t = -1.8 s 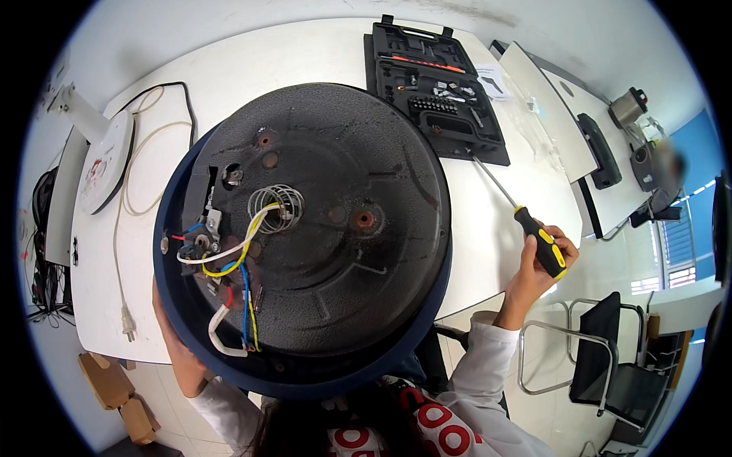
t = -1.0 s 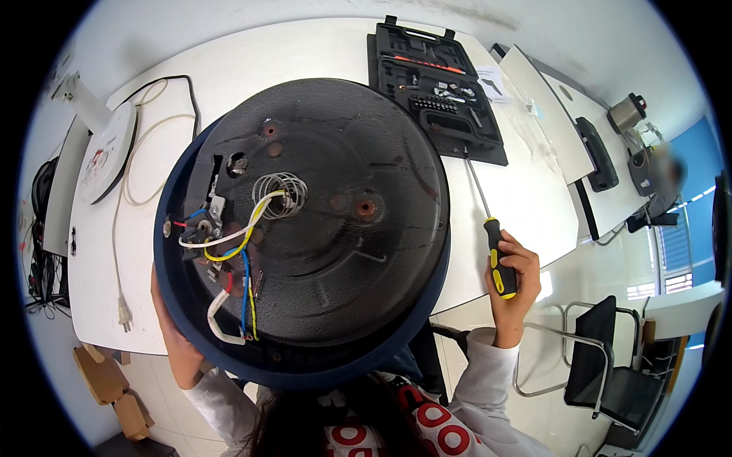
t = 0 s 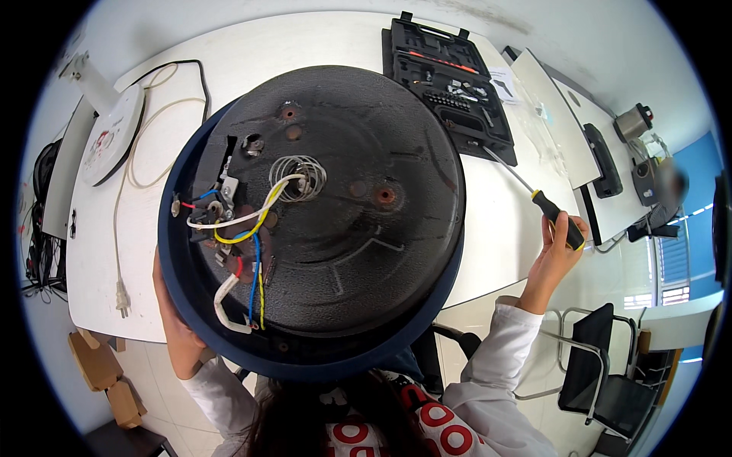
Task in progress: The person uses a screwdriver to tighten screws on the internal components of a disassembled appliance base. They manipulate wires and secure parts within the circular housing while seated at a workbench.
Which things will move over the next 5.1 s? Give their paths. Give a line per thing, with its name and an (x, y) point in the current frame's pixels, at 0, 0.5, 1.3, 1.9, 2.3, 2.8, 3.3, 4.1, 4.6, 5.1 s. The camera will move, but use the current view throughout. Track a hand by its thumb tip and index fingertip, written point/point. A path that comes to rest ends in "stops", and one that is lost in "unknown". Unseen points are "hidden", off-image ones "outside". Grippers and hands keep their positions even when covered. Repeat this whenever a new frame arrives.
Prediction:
black and yellow screwdriver: (543, 202) (543, 213) (538, 210) (526, 224) (555, 234) (498, 330) (524, 346) (465, 427) (536, 205) (482, 159)
small metal screw: hidden hidden hidden hidden (499, 145) (296, 250) (179, 340) (418, 394) hidden hidden
right hand: (563, 214)/(568, 219) (555, 227)/(568, 227) (550, 228)/(564, 225) (525, 246)/(548, 242) (557, 261)/(580, 260) (526, 383)/(570, 336) (586, 382)/(598, 338) (409, 395)/(425, 398) (510, 201)/(521, 196) (474, 158)/(476, 148)

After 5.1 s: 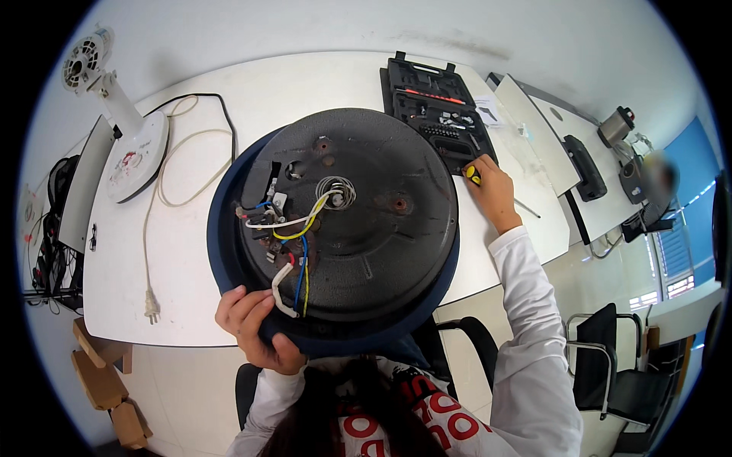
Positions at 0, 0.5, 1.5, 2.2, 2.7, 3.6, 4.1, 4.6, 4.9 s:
black and yellow screwdriver: (476, 177) (476, 178) (492, 173) hidden hidden (511, 205) (494, 206) (470, 192) (452, 212)
left hand: (278, 334)/(264, 297) (280, 332)/(267, 300) (293, 320)/(284, 288) (299, 327)/(313, 297) (302, 326)/(314, 305) (298, 325)/(306, 306) stops
right hand: (469, 177)/(470, 168) (469, 177)/(469, 167) (483, 169)/(481, 153) unknown

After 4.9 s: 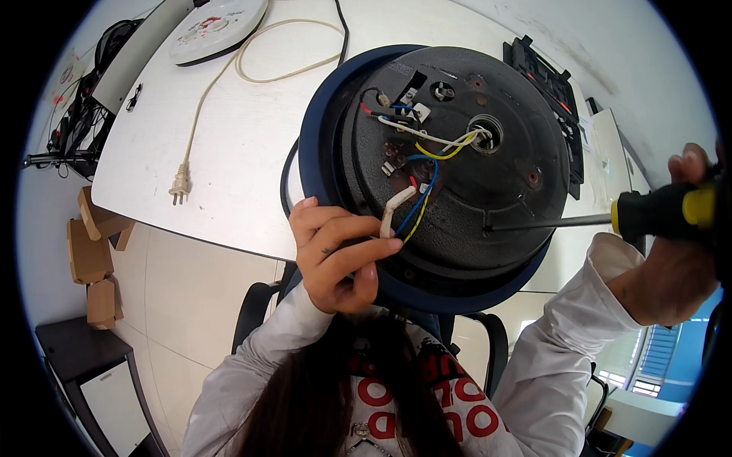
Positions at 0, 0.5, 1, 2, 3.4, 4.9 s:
black and yellow screwdriver: (621, 217) (620, 223) (628, 212) (610, 171) (676, 122) (585, 44)
left hand: (370, 259)/(391, 240) (372, 259)/(389, 229) (370, 260)/(380, 225) (365, 263)/(396, 238) (371, 262)/(392, 242) (372, 268)/(401, 242)

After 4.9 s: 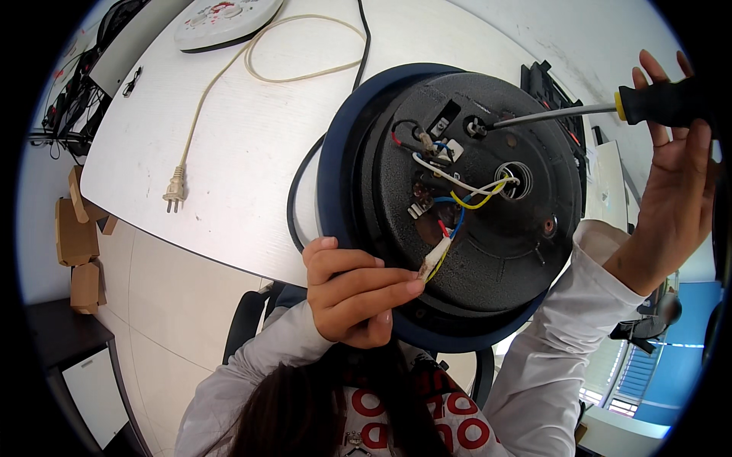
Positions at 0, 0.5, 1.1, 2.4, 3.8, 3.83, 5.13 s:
black and yellow screwdriver: (624, 105) (608, 69) (628, 71) (607, 59) (594, 44) (593, 44) (589, 45)

